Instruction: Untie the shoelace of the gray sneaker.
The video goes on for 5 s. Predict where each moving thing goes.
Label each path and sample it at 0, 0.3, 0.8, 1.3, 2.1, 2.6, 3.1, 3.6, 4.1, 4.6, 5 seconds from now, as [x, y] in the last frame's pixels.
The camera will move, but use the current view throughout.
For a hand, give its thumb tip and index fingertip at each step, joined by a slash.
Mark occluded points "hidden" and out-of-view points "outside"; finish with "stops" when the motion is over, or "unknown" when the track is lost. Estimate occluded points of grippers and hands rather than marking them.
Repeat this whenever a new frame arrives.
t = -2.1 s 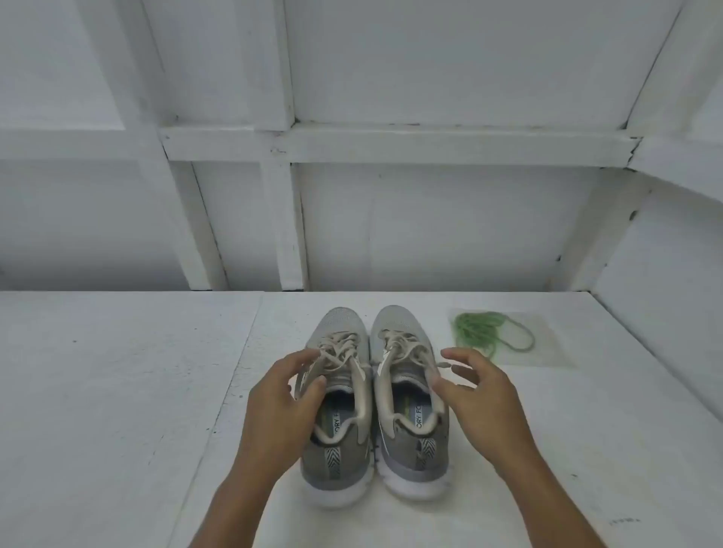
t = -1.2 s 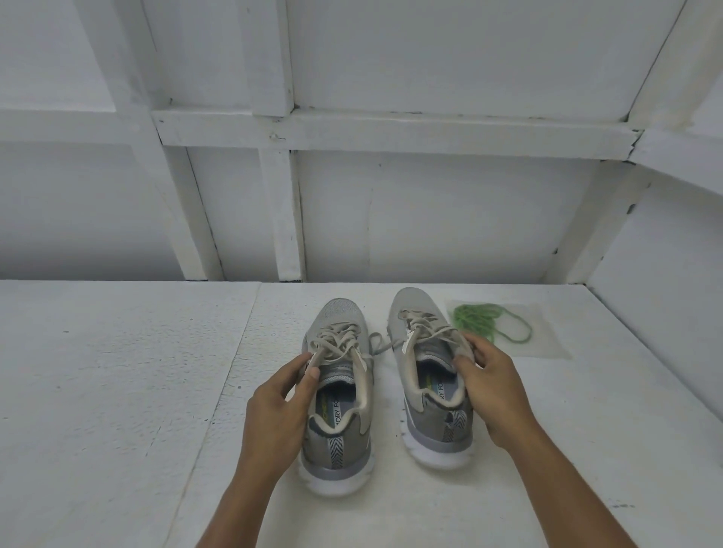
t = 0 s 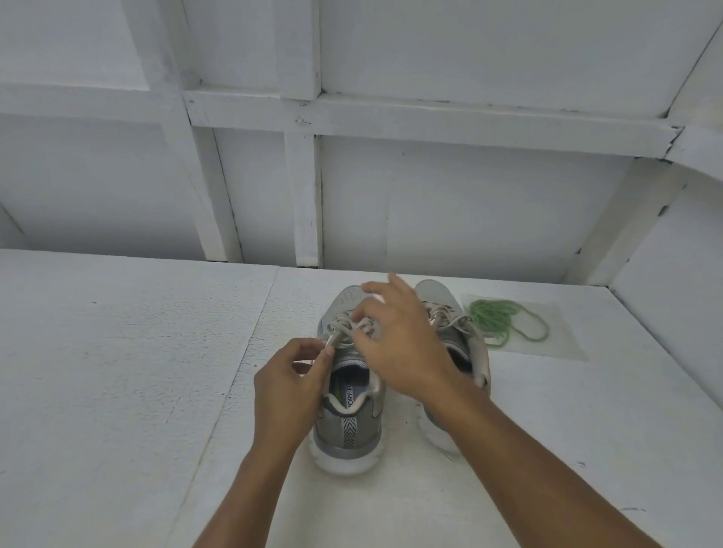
beige shoelace: [348, 329] [339, 338] [344, 328] [336, 333] [338, 332] [362, 325] [359, 329] [381, 333] [345, 321] [350, 325] [353, 325]
left hand: [332, 344]/[330, 348] [325, 333]/[325, 334] [312, 349]/[332, 342] [311, 350]/[332, 343] [312, 346]/[330, 341] [311, 345]/[325, 341] [351, 328]/[355, 314] [380, 341]/[374, 334] [312, 280]/[304, 278] [312, 319]/[323, 324] [310, 312]/[304, 318]
right hand: [354, 323]/[351, 317] [330, 341]/[333, 338] [347, 315]/[345, 323] [330, 339]/[329, 333] [341, 329]/[339, 332] [408, 291]/[405, 282] [371, 341]/[379, 354] [391, 349]/[387, 379] [393, 351]/[384, 372] [393, 351]/[387, 375] [389, 346]/[382, 372]

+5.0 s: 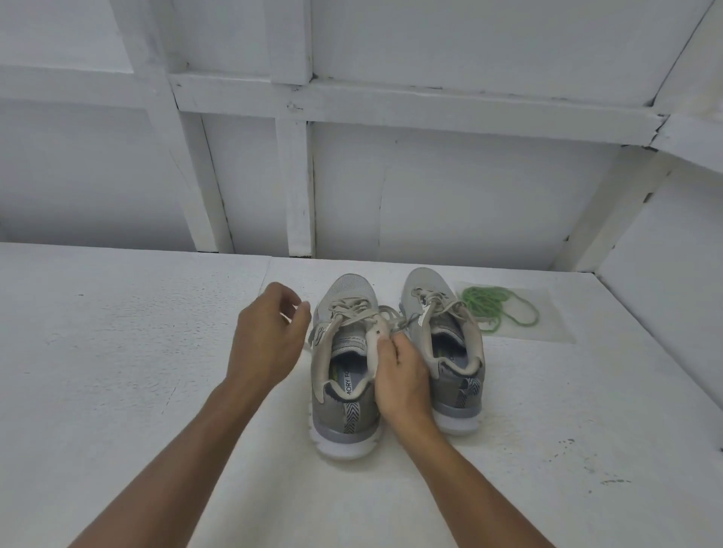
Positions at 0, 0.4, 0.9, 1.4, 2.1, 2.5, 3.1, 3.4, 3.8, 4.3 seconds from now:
beige shoelace: [351, 312] [351, 312] [330, 317] [337, 310] [364, 307] [366, 311] [356, 311] [363, 316] [374, 315] [359, 310]
left hand: [306, 300]/[300, 305] [328, 315]/[326, 333] [307, 329]/[321, 352] [306, 328]/[324, 347] [307, 328]/[322, 351] [309, 325]/[324, 347] [339, 309]/[342, 298] [365, 320]/[366, 313] [374, 315]/[366, 314] [342, 286]/[331, 277]
right hand: [385, 332]/[380, 357] [365, 321]/[377, 310] [321, 317]/[326, 317] [327, 308]/[322, 293] [397, 243]/[399, 250] [391, 275]/[399, 273] [366, 317]/[374, 336] [381, 321]/[380, 352] [385, 321]/[372, 336] [392, 325]/[374, 327]

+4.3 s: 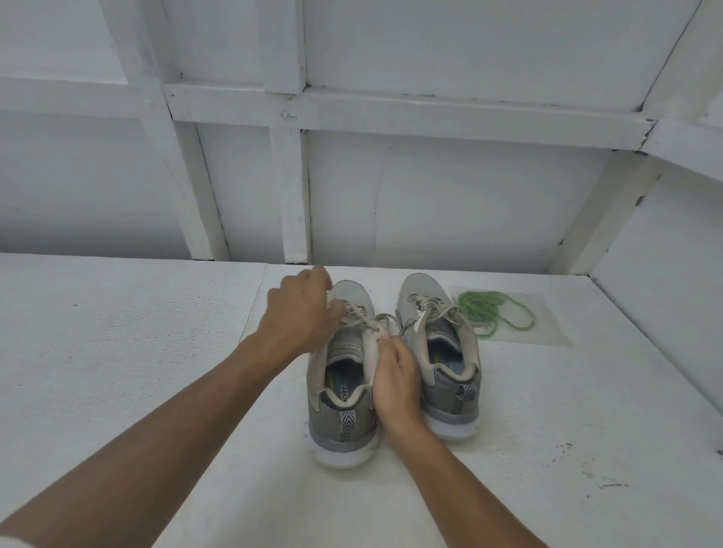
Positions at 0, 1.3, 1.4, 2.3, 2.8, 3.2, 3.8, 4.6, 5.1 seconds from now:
beige shoelace: [355, 316] [333, 308] [330, 312] [345, 316] [345, 316] [314, 328] [354, 311] stops
left hand: [337, 293]/[326, 283] [305, 264]/[309, 263] [288, 258]/[292, 258] [335, 318]/[323, 335] [313, 321]/[315, 357] [308, 319]/[313, 353] [307, 322]/[310, 361] stops
right hand: [387, 331]/[369, 333] [384, 331]/[367, 333] [385, 330]/[367, 332] [384, 328]/[369, 335] [356, 319]/[371, 322] [325, 323]/[319, 311] [373, 282]/[367, 280] [360, 273]/[356, 251] [365, 274]/[361, 279]

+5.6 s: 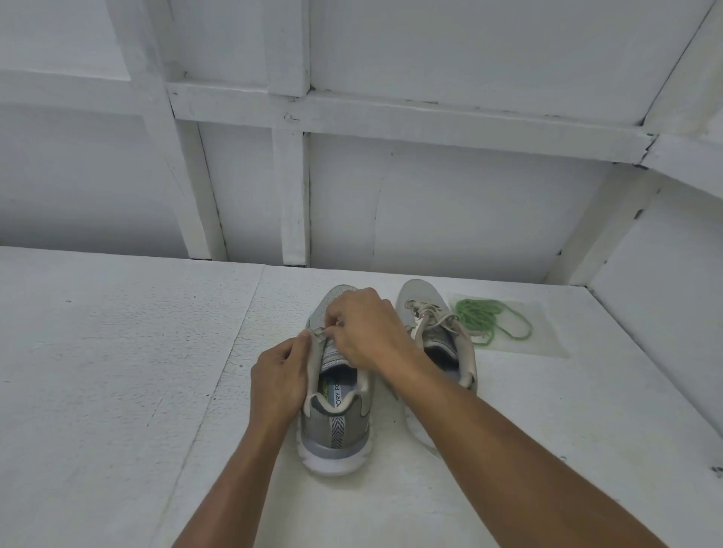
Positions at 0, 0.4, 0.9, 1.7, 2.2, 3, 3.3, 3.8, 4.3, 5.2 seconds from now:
beige shoelace: [324, 330] [355, 317] [356, 322] [343, 320] [363, 329] [359, 328] [331, 310] [323, 313] [325, 321] [332, 319]
left hand: [303, 327]/[302, 367] [303, 326]/[302, 365] [305, 326]/[305, 363] [312, 321]/[315, 338] [356, 325]/[355, 320] [351, 312]/[357, 315] [300, 262]/[301, 250] [309, 254]/[310, 256] [281, 313]/[287, 310] [300, 322]/[304, 347]
right hand: [327, 322]/[327, 327] [379, 278]/[372, 284] [384, 307]/[373, 311] [373, 325]/[356, 336] [381, 332]/[364, 330] [384, 334]/[365, 333] [383, 334]/[363, 339] [383, 333]/[365, 334] [382, 334]/[364, 336] [348, 318]/[339, 312]

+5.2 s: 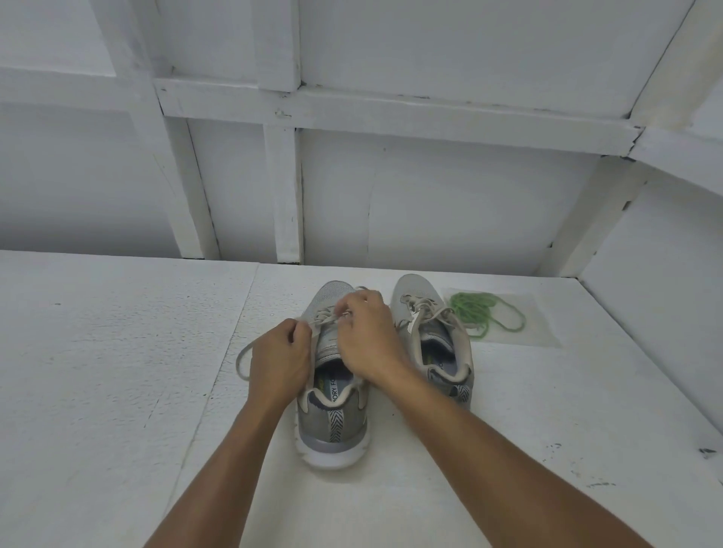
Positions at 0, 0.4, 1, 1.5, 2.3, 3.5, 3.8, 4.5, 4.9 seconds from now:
beige shoelace: [329, 315] [322, 322] [324, 318] [321, 318] [324, 317] [337, 314] [344, 314] [356, 315] [342, 312]
left hand: [297, 318]/[301, 344] [298, 319]/[305, 344] [297, 319]/[302, 343] [297, 320]/[304, 347] [298, 320]/[303, 347] [306, 317]/[310, 332] [328, 310]/[332, 306] [354, 316]/[350, 314] [317, 293]/[313, 303]
right hand: [345, 314]/[335, 308] [331, 317]/[326, 317] [328, 317]/[328, 319] [329, 324]/[322, 317] [327, 313]/[325, 313] [345, 314]/[360, 332] [364, 316]/[357, 332] [376, 323]/[361, 328] [375, 323]/[361, 331]

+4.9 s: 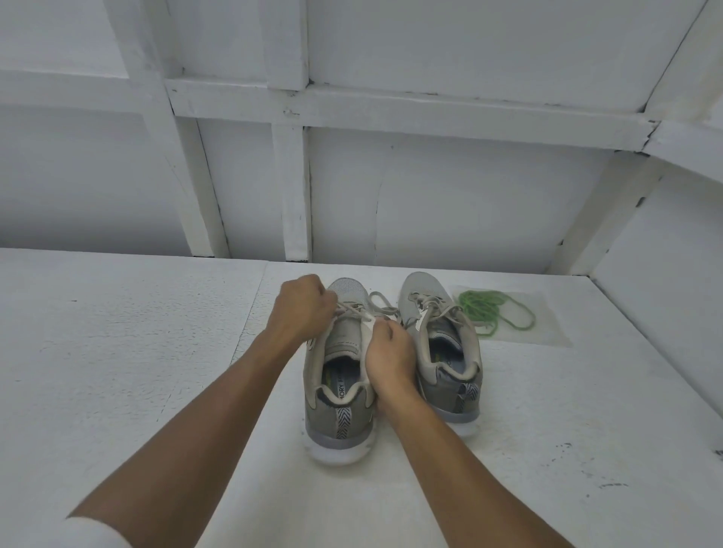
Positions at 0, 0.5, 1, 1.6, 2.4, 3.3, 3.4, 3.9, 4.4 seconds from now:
beige shoelace: [350, 310] [362, 313] [353, 310] [334, 299] [340, 302] [326, 313] stops
left hand: [325, 290]/[321, 300] [364, 312]/[352, 315] [344, 292]/[335, 270] [305, 265]/[308, 255] [319, 276]/[326, 278] [305, 309]/[299, 306] [318, 299]/[316, 303] [323, 306]/[330, 308] [311, 311]/[324, 313]
right hand: [383, 320]/[369, 329] [383, 319]/[369, 326] [384, 319]/[370, 332] [384, 319]/[369, 328] [384, 319]/[370, 331] [382, 317]/[368, 331] [380, 315]/[369, 328] [348, 306]/[338, 305] [343, 306]/[339, 307]

